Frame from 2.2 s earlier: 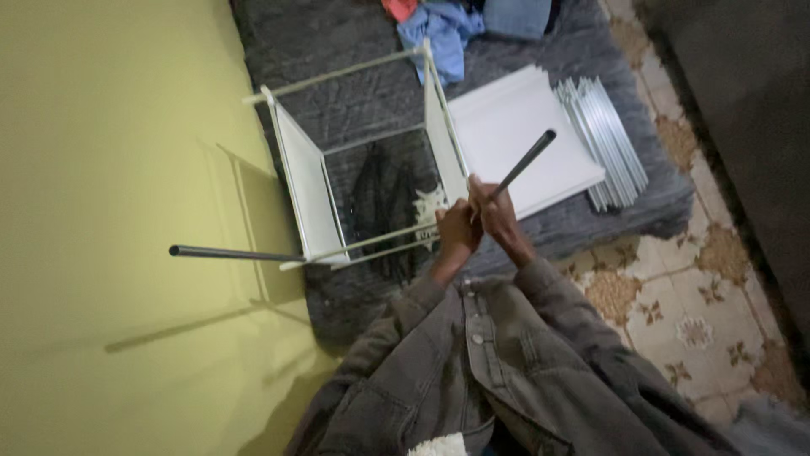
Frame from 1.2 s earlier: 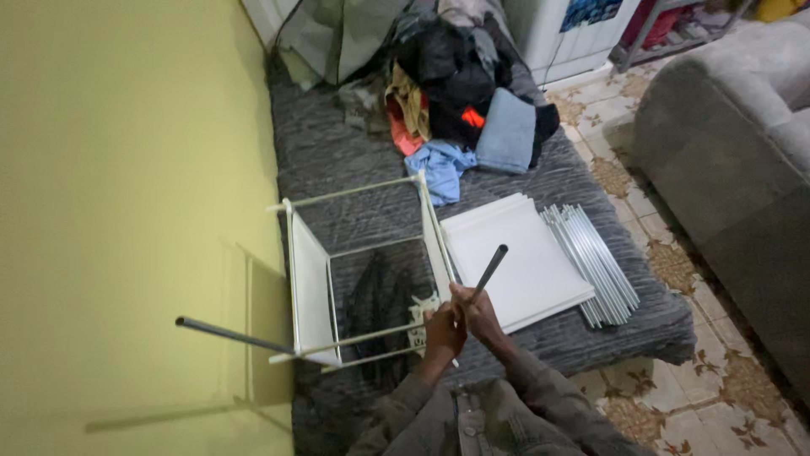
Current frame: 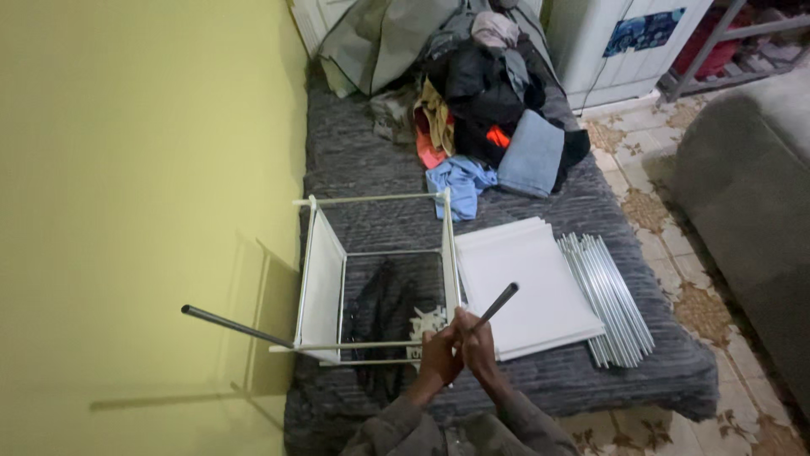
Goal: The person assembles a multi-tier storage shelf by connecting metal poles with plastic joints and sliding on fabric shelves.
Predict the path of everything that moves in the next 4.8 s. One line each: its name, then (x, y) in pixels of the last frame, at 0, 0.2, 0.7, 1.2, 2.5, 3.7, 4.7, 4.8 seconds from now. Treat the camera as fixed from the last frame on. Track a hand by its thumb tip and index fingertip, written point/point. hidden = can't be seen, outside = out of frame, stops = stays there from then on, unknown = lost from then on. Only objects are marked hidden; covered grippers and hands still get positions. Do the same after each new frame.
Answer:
partly assembled shelf frame with white fabric panels: (380, 281) (379, 279) (383, 281) (338, 290) stops
silver metal pole: (487, 315) (477, 311) (558, 290) (570, 313) (536, 336) (610, 302) (604, 265) (608, 261)
left hand: (461, 343)/(466, 324) (460, 343)/(462, 334) (475, 358)/(466, 343) (509, 368)/(505, 362) (495, 416)/(498, 421) (618, 321)/(619, 335) (625, 314)/(629, 326) (622, 313)/(627, 324)
right hand: (461, 312)/(454, 333) (453, 311)/(451, 333) (502, 298)/(496, 320) (517, 330)/(508, 341) (508, 411)/(507, 402) (628, 370)/(624, 366) (633, 330)/(634, 329) (633, 323)/(635, 319)

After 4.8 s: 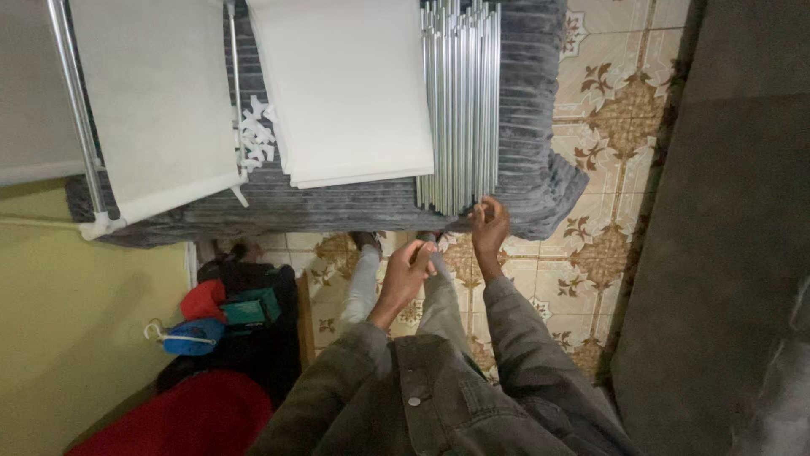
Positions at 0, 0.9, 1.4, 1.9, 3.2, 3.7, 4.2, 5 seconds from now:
left hand: (428, 248)/(435, 252) (423, 257)/(428, 259) (361, 292)/(369, 287) (200, 390)/(219, 371) (68, 440)/(85, 416) (65, 445)/(85, 418) outside/(12, 439) outside
right hand: (479, 205)/(484, 199) (469, 222)/(480, 209) (400, 254)/(403, 247) (271, 312)/(280, 299) (91, 409)/(104, 396) (70, 411)/(95, 398) (3, 455)/(8, 439) outside

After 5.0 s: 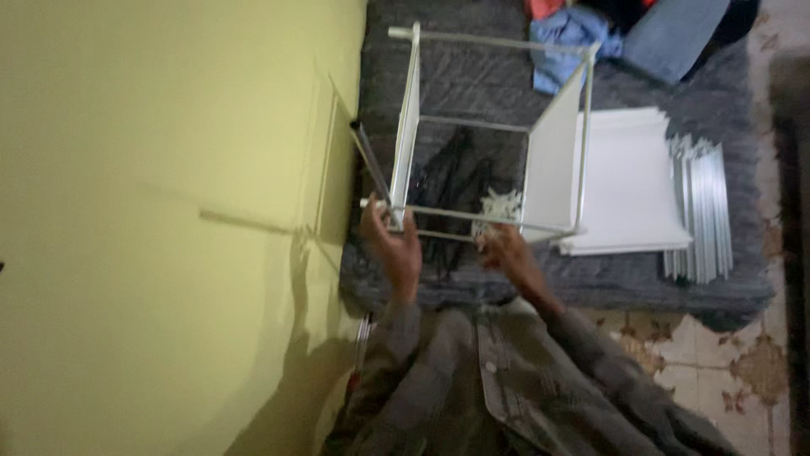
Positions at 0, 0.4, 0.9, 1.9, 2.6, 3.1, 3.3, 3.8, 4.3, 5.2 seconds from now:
partly assembled shelf frame with white fabric panels: (487, 142) (477, 146) (472, 132) (426, 127) (456, 114) (456, 114) (454, 119) (447, 117) (466, 119) (439, 143)
silver metal pole: (372, 165) (368, 171) (369, 179) (439, 201) (491, 193) (506, 193) (504, 183) (498, 194) (659, 158) (733, 245)
left hand: (406, 212)/(373, 198) (393, 213)/(381, 200) (397, 221)/(390, 205) (446, 223)/(445, 215) (478, 215)/(477, 214) (472, 209)/(472, 208) (470, 211)/(471, 204) (471, 202)/(472, 205) (523, 220)/(519, 211) (653, 245)/(649, 240)
right hand: (489, 232)/(489, 223) (498, 220)/(480, 224) (516, 201)/(496, 206) (472, 216)/(464, 201) (453, 197)/(456, 215) (468, 186)/(465, 216) (463, 185)/(463, 217) (458, 188)/(459, 218) (574, 172)/(562, 205) (724, 229)/(710, 236)

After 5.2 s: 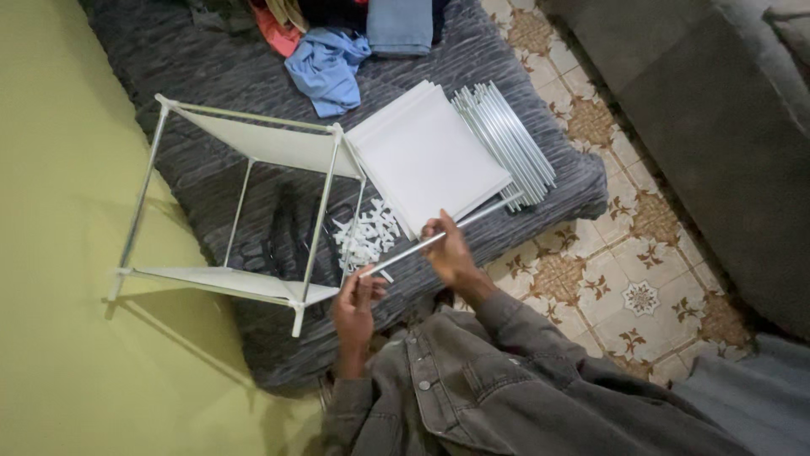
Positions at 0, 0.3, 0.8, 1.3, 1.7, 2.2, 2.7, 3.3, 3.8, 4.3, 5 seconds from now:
silver metal pole: (438, 237) (393, 264) (406, 264) (396, 272) (398, 263) (474, 183) (456, 149) (460, 142) (454, 152) (454, 158) (451, 163)
left hand: (369, 278)/(376, 266) (300, 290)/(314, 281) (336, 274)/(349, 267) (368, 273)/(379, 274) (385, 260)/(392, 255) (433, 201)/(433, 203) (401, 187)/(409, 192) (387, 195)/(390, 203) (410, 190)/(416, 204) (442, 165)/(450, 177) (444, 180)/(454, 185)
right hand: (444, 212)/(435, 225) (477, 221)/(468, 228) (476, 263)/(472, 268) (462, 302)/(457, 315) (454, 296)/(451, 300) (490, 207)/(488, 214) (466, 165)/(467, 167) (472, 158)/(472, 156) (469, 152)/(469, 151) (470, 173)/(474, 174) (469, 177)/(473, 178)

